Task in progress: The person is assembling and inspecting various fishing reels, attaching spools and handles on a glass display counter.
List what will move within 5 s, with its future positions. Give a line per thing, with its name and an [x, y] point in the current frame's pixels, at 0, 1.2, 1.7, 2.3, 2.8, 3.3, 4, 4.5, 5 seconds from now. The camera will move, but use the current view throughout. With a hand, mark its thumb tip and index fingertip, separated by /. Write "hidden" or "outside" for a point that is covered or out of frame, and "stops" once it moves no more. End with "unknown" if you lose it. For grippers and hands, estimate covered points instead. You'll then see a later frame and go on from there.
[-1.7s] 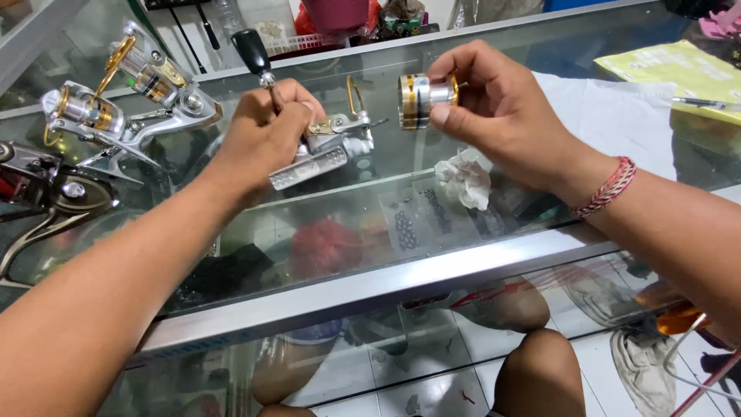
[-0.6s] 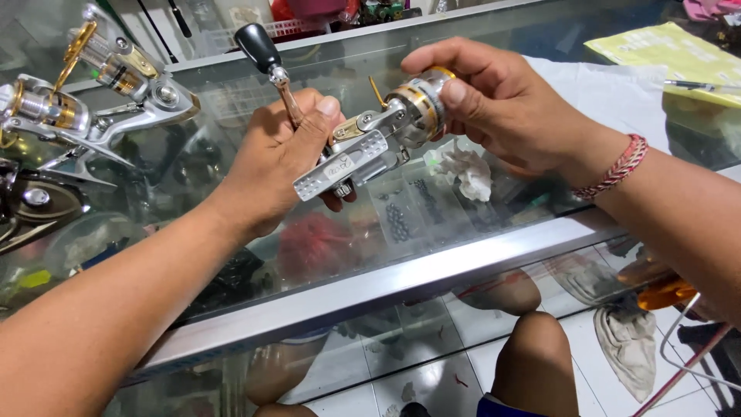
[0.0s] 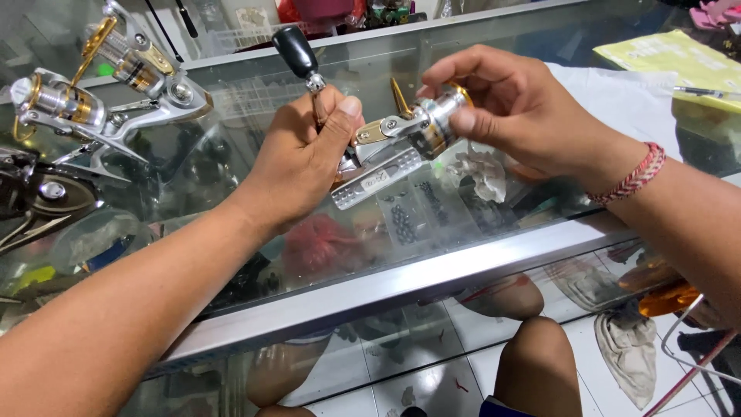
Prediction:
silver and gold spinning reel with black handle: [366, 146] [341, 168] [347, 157] [329, 150] [340, 140] [343, 142] [342, 150] [339, 150] [344, 159]
silver and gold spool: [441, 120] [401, 166] [396, 152] [380, 141] [389, 131] [391, 132] [391, 143] [389, 144] [391, 153]
small round silver drag knob: hidden hidden [481, 114] [453, 113] [424, 100] [426, 104] [423, 126] [419, 134] [424, 145]
left hand: [358, 103]/[324, 141] [337, 119]/[345, 159] [333, 115]/[339, 148] [311, 94]/[328, 133] [318, 86]/[327, 138] [322, 87]/[328, 139] [325, 93]/[333, 144] [326, 98]/[330, 145] [327, 103]/[331, 154]
right hand: [452, 125]/[428, 85] [423, 210]/[422, 134] [508, 52]/[494, 87] [462, 113]/[449, 113] [431, 110]/[447, 100] [430, 115]/[457, 117] [433, 151]/[446, 142] [434, 144]/[445, 146] [424, 167]/[434, 138]

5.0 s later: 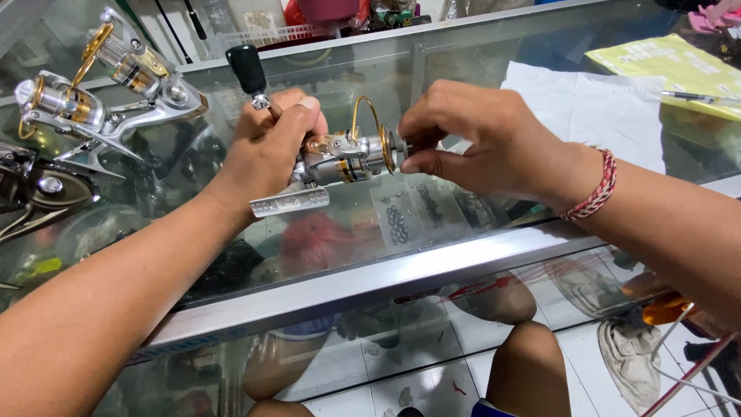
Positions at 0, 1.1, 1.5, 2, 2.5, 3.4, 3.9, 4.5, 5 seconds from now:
right hand: [399, 168]/[407, 141] [406, 150]/[418, 143] [426, 127]/[416, 124] [418, 139]/[419, 122] [412, 144]/[407, 133] [406, 133]/[444, 141] [420, 140]/[424, 121] [418, 156]/[418, 132] [420, 136]/[415, 129]

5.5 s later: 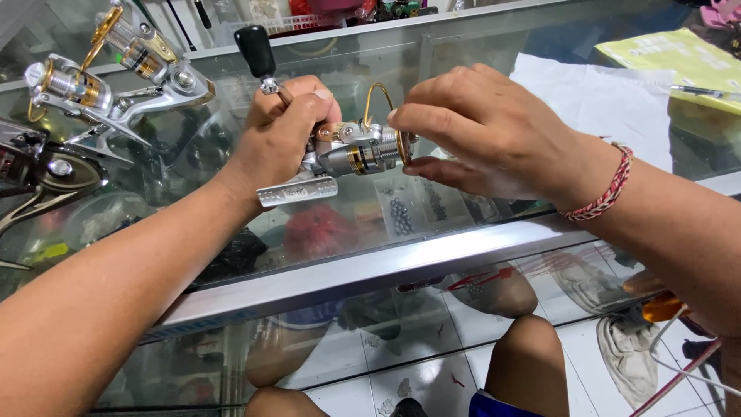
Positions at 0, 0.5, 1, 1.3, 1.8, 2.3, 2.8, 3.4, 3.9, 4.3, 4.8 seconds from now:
silver and gold spinning reel with black handle: [333, 149] [336, 154] [362, 109] [439, 139] [469, 207] [443, 161] [459, 126] [471, 130] [466, 151] [467, 123] [483, 122]
silver and gold spool: [386, 147] [389, 151] [417, 73] [498, 80] [526, 132] [457, 98] [484, 68] [507, 76] [488, 97] [499, 61] [525, 50]
small round silver drag knob: [412, 141] [415, 143] [437, 62] [523, 61] [562, 97] [468, 67] [502, 45] [524, 50] [502, 74] [515, 36] [551, 25]
left hand: [322, 101]/[325, 144] [324, 102]/[326, 147] [334, 64]/[349, 99] [389, 130]/[408, 76] [486, 277]/[410, 154] [454, 326]/[453, 285] [413, 266]/[413, 268] [420, 254]/[430, 227] [437, 180]/[426, 172] [504, 360]/[471, 267] [396, 251]/[405, 254]
right hand: [406, 165]/[397, 119] [406, 190]/[403, 121] [504, 98]/[496, 86] [572, 303]/[460, 217] [616, 299]/[594, 326] [543, 215]/[546, 247] [579, 167]/[571, 203] [599, 115]/[604, 181] [578, 125]/[589, 186] [591, 109]/[590, 177] [596, 118]/[601, 184]

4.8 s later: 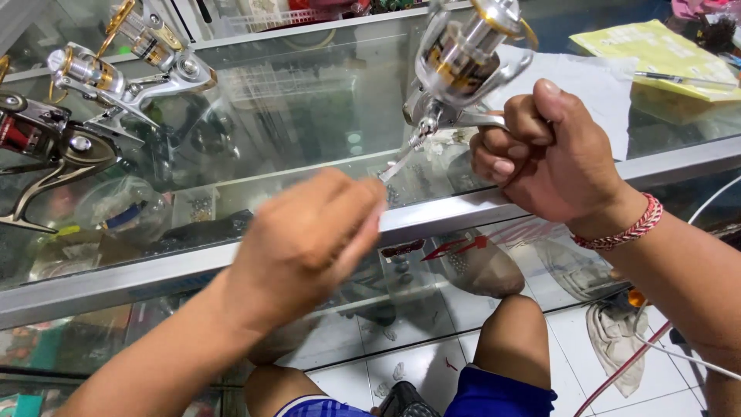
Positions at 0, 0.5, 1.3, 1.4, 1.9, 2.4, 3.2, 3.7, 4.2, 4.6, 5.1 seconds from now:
silver and gold spinning reel with black handle: [446, 90] [457, 97] [449, 115] [448, 114] [440, 120] [440, 83] [339, 122] [328, 128] [336, 137] [334, 141] [328, 139]
silver and gold spool: [482, 29] [505, 32] [477, 67] [478, 69] [474, 68] [473, 26] [359, 86] [364, 95] [382, 137] [377, 142] [374, 138]
small round silver drag knob: [501, 7] [528, 2] [493, 45] [496, 47] [491, 44] [486, 1] [370, 72] [383, 81] [402, 137] [397, 138] [399, 141]
left hand: [375, 204]/[382, 205] [507, 357]/[565, 366] [415, 138]/[413, 147] [415, 134]/[408, 147] [403, 129]/[400, 152] [360, 92]/[390, 72] [356, 155]/[384, 106] [352, 142]/[347, 140] [367, 92]/[330, 140] [364, 94]/[336, 140] [359, 96]/[331, 139]
right hand: [538, 85]/[551, 145] [547, 88]/[561, 148] [534, 102]/[554, 150] [533, 98]/[550, 154] [529, 111]/[548, 162] [549, 82]/[535, 151] [412, 210]/[374, 198] [394, 79]/[385, 59] [421, 120]/[427, 131] [403, 115]/[414, 121] [404, 145]/[433, 154]

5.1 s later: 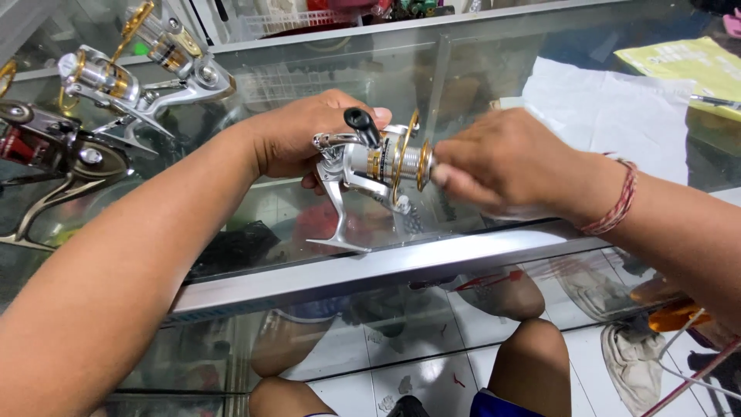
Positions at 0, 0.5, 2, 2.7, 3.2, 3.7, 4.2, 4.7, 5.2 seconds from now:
right hand: [440, 173]/[470, 182] [439, 146]/[448, 168] [437, 182]/[448, 138] [428, 192]/[440, 124] [443, 160]/[463, 136] [439, 160]/[465, 167] [443, 150]/[450, 152] [443, 165]/[446, 153] [428, 163]/[422, 147]

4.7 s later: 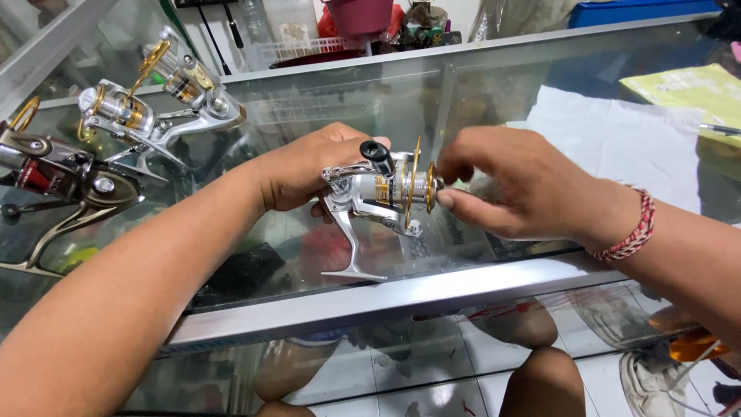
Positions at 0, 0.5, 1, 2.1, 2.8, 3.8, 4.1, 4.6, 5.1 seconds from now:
silver and gold spinning reel with black handle: [365, 190] [364, 193] [366, 192] [384, 167] [379, 121] [373, 73] [450, 122] [532, 151] [517, 195]
silver and gold spool: [415, 188] [412, 186] [418, 192] [436, 171] [432, 110] [409, 4] [478, 47] [599, 75] [530, 137]
small round silver drag knob: [439, 185] [440, 188] [441, 191] [464, 176] [457, 105] outside [497, 9] [632, 33] [541, 111]
left hand: [395, 143]/[361, 184] [393, 146]/[369, 188] [397, 149]/[369, 189] [390, 226]/[387, 171] [408, 183]/[407, 91] [424, 118]/[389, 35] [460, 255]/[390, 88] [381, 188]/[369, 180] [430, 236]/[412, 243]
right hand: [444, 198]/[447, 185] [430, 195]/[423, 180] [430, 233]/[420, 178] [456, 207]/[446, 150] [492, 133]/[480, 96] [490, 218]/[444, 141] [560, 208]/[605, 218] [676, 280]/[723, 314] [558, 280]/[630, 310]

